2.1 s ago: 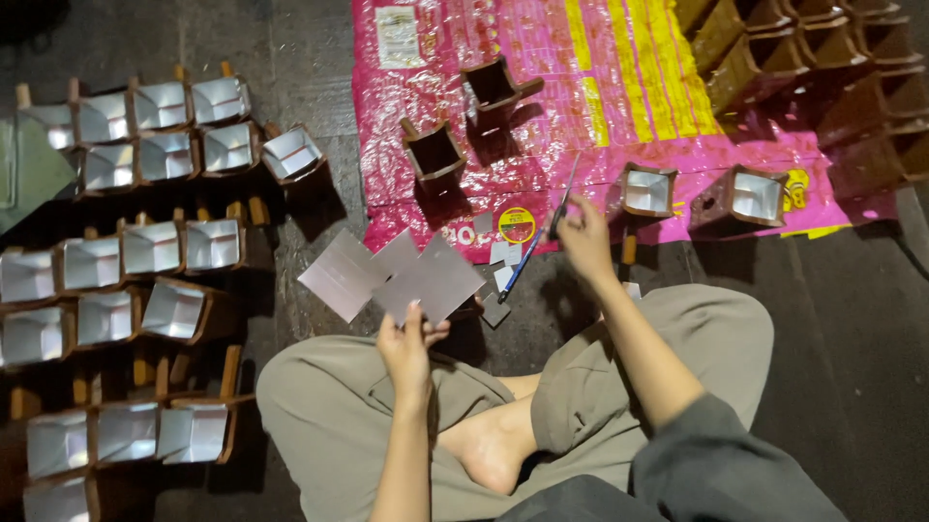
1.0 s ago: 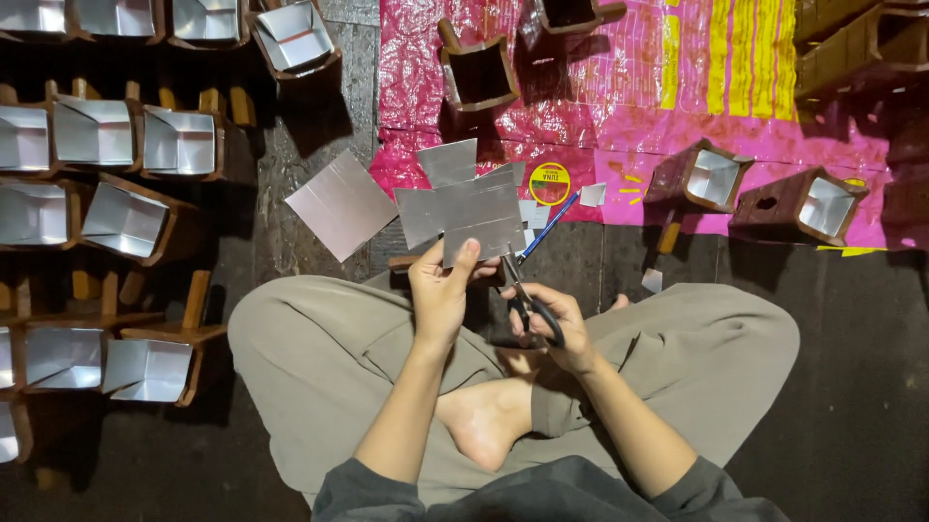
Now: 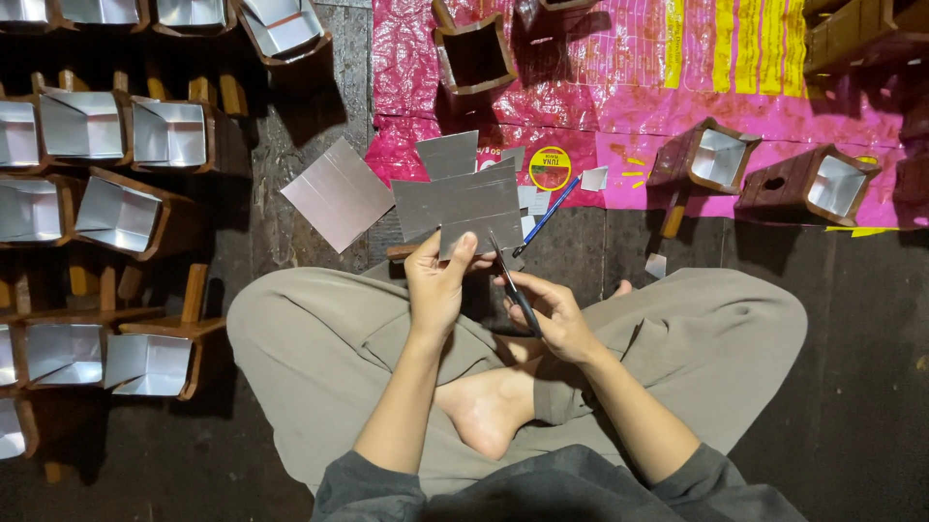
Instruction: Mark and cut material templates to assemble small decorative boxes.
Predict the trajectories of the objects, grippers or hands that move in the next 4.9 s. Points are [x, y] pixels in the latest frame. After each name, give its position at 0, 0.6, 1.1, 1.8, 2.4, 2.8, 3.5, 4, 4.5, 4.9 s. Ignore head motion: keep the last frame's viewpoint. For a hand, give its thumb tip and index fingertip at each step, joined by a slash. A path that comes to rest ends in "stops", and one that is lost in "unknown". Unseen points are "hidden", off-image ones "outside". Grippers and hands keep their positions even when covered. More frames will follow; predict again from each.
cross-shaped metal sheet: [459, 197] [461, 198] [471, 203] [450, 190] [483, 186] [481, 189] [492, 192] [481, 188] [531, 215] [507, 237]
black-handled scissors: [512, 287] [513, 288] [518, 284] [523, 291] [514, 288] [513, 288] [517, 281] [523, 283] [547, 272] [569, 287]
left hand: [473, 234]/[477, 238] [476, 238]/[480, 242] [487, 242]/[490, 246] [460, 232]/[447, 231] [464, 240]/[462, 227] [469, 237]/[466, 224] [479, 241]/[477, 232] [471, 239]/[481, 241] [516, 261]/[510, 280] [466, 244]/[474, 265]
right hand: [511, 305]/[501, 274] [510, 308]/[501, 277] [512, 301]/[505, 267] [524, 315]/[507, 284] [514, 309]/[499, 284] [510, 311]/[498, 282] [512, 299]/[503, 269] [528, 304]/[511, 286] [551, 270]/[552, 258] [553, 284]/[547, 278]

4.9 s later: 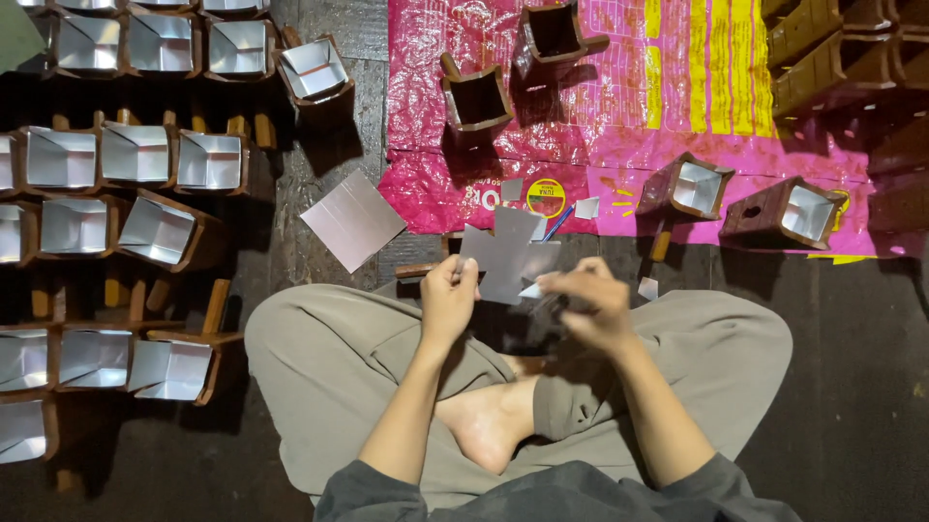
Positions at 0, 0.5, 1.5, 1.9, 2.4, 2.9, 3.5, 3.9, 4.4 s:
cross-shaped metal sheet: [507, 257] [476, 225] [430, 223] [503, 297] [480, 283] [491, 276] [481, 273] [478, 276] [465, 265]
black-handled scissors: [563, 300] [627, 193] [571, 217] [549, 227] [565, 248] stops
wooden box with peg: [459, 257] [434, 249] [409, 240] [415, 235] stops
left hand: [469, 263]/[476, 282] [445, 251]/[455, 273] [413, 244]/[385, 226] [478, 290]/[484, 259] [456, 276]/[456, 251] [462, 268]/[463, 246] [486, 299]/[474, 272] [487, 294]/[474, 268] [479, 287]/[470, 269]
right hand: [549, 299]/[543, 292] [617, 209]/[630, 184] [447, 240]/[448, 231] [551, 245]/[558, 230] [494, 298]/[496, 292] [499, 279]/[502, 268] [503, 265]/[498, 246] [501, 265]/[496, 246] [483, 287]/[474, 261]

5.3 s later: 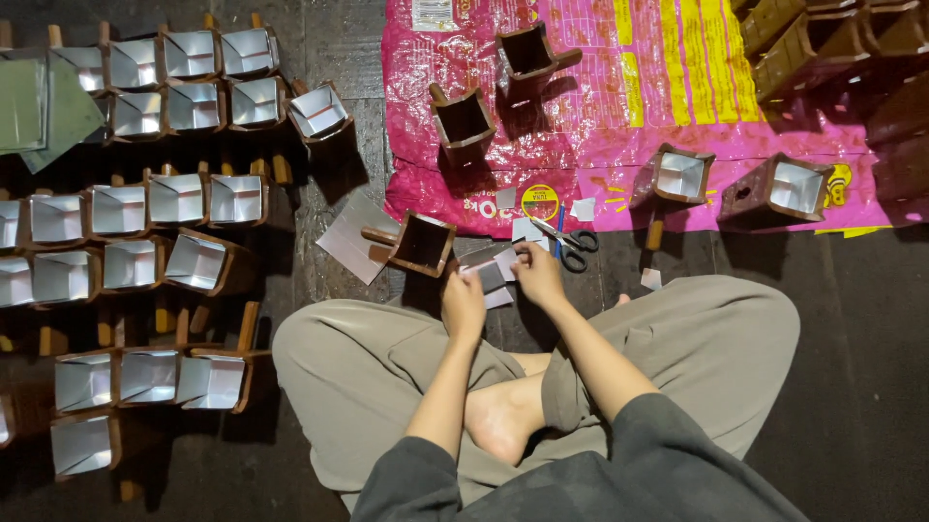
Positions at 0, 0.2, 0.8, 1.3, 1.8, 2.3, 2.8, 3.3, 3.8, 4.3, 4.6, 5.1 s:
left hand: [467, 274]/[465, 278] [501, 298]/[487, 273] [494, 292]/[483, 267] [495, 294]/[486, 266] [496, 293]/[488, 264] [495, 293]/[488, 267] [497, 285]/[482, 263] [490, 280]/[488, 268] [503, 298]/[493, 273] [504, 302]/[491, 274] stops
right hand: [513, 266]/[514, 249] [514, 261]/[510, 247] [514, 259]/[508, 245] [513, 260]/[507, 245] [514, 259]/[508, 244] [500, 272]/[502, 256] [502, 302]/[516, 282] [518, 260]/[521, 256] [516, 263]/[513, 255] stops

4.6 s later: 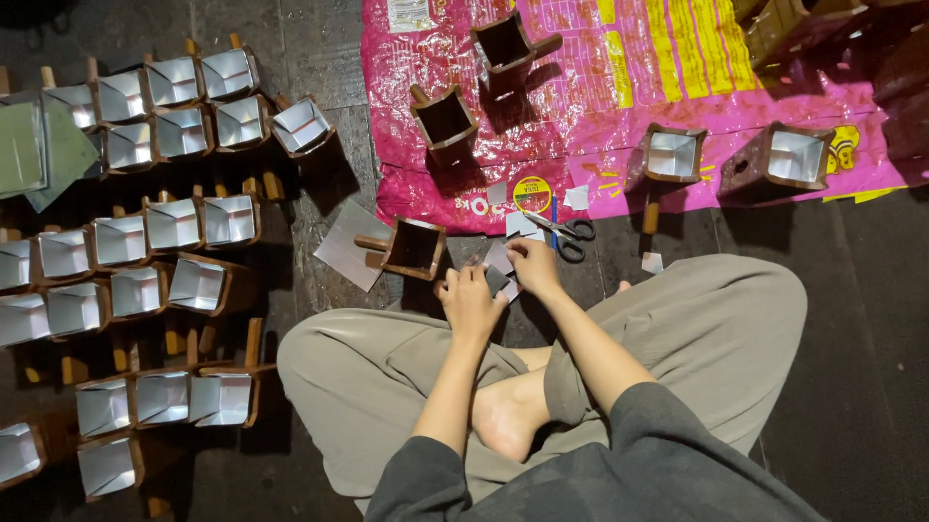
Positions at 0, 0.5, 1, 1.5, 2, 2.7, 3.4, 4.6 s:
cross-shaped metal sheet: [495, 271] [497, 271] [494, 269] [480, 264] [490, 268] [494, 265] [485, 262] [402, 251]
left hand: [499, 295]/[485, 272] [494, 297]/[482, 271] [487, 290]/[478, 266] [479, 284]/[476, 271] [486, 284]/[473, 263] [494, 284]/[484, 263] [492, 283]/[483, 264] [402, 271]/[380, 263]
right hand: [509, 252]/[506, 244] [508, 250]/[505, 243] [510, 250]/[505, 242] [487, 281]/[478, 270] [494, 258]/[506, 262] [508, 247]/[510, 240] [493, 261]/[486, 254] [414, 225]/[404, 218]

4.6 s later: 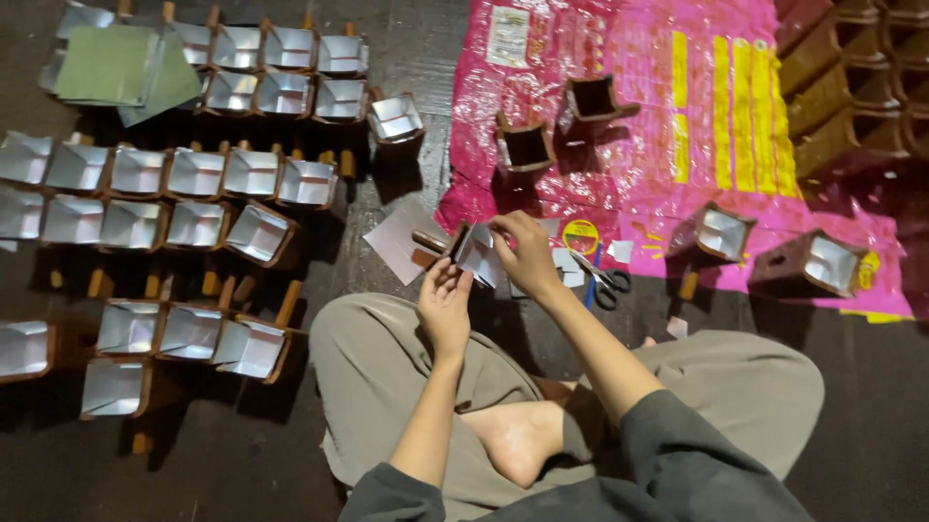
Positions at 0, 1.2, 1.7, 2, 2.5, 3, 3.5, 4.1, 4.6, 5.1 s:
cross-shaped metal sheet: [480, 254] [476, 267] [194, 473] [194, 484] [195, 446] [202, 422] stops
wooden box with peg: [470, 254] [474, 270] [224, 439] [207, 474] [198, 447] [205, 422] stops
wooden box with peg: [524, 151] [524, 151] [524, 151] [524, 151] [524, 151] [558, 188] [595, 201] [539, 287] [551, 280] [551, 280]
square metal sheet: [405, 239] [405, 239] [405, 239] [405, 239] [405, 239] [405, 239] [440, 261] [420, 256] [513, 348] [534, 323]
left hand: [469, 273]/[448, 261] [473, 287]/[458, 273] [234, 495]/[244, 471] [224, 495]/[233, 483] [219, 464]/[221, 456] [387, 335]/[368, 328] [450, 289]/[409, 237] [400, 254]/[379, 247] [482, 320]/[484, 317] [502, 321]/[489, 302]
right hand: [494, 234]/[488, 225] [562, 283]/[561, 278] [573, 300]/[570, 296] [570, 303]/[566, 299] [555, 255]/[564, 211] [521, 218]/[554, 206] [609, 225]/[611, 214] [578, 323]/[564, 287] [622, 273]/[638, 246] [618, 294]/[631, 281]

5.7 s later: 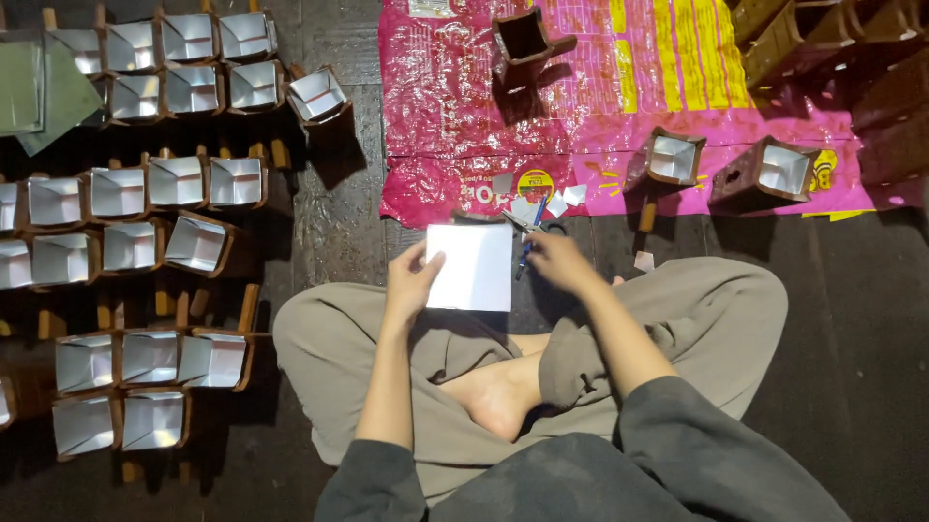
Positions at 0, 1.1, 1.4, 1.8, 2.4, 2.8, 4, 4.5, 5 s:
square metal sheet: [469, 267] [478, 258] [478, 255] [480, 248] [480, 243] [480, 246] [462, 253] [463, 254] [464, 268]
blue mechanical pencil: [533, 233] [485, 1] outside [528, 111] [508, 157] [503, 155] [450, 172] [440, 168] [383, 181]
right hand: [532, 256]/[524, 242] [583, 191]/[574, 184] [582, 181]/[568, 175] [527, 194]/[526, 189] [502, 214]/[502, 211] [501, 216]/[502, 217] [452, 225]/[456, 230] [468, 229]/[470, 236] [470, 244]/[471, 240]

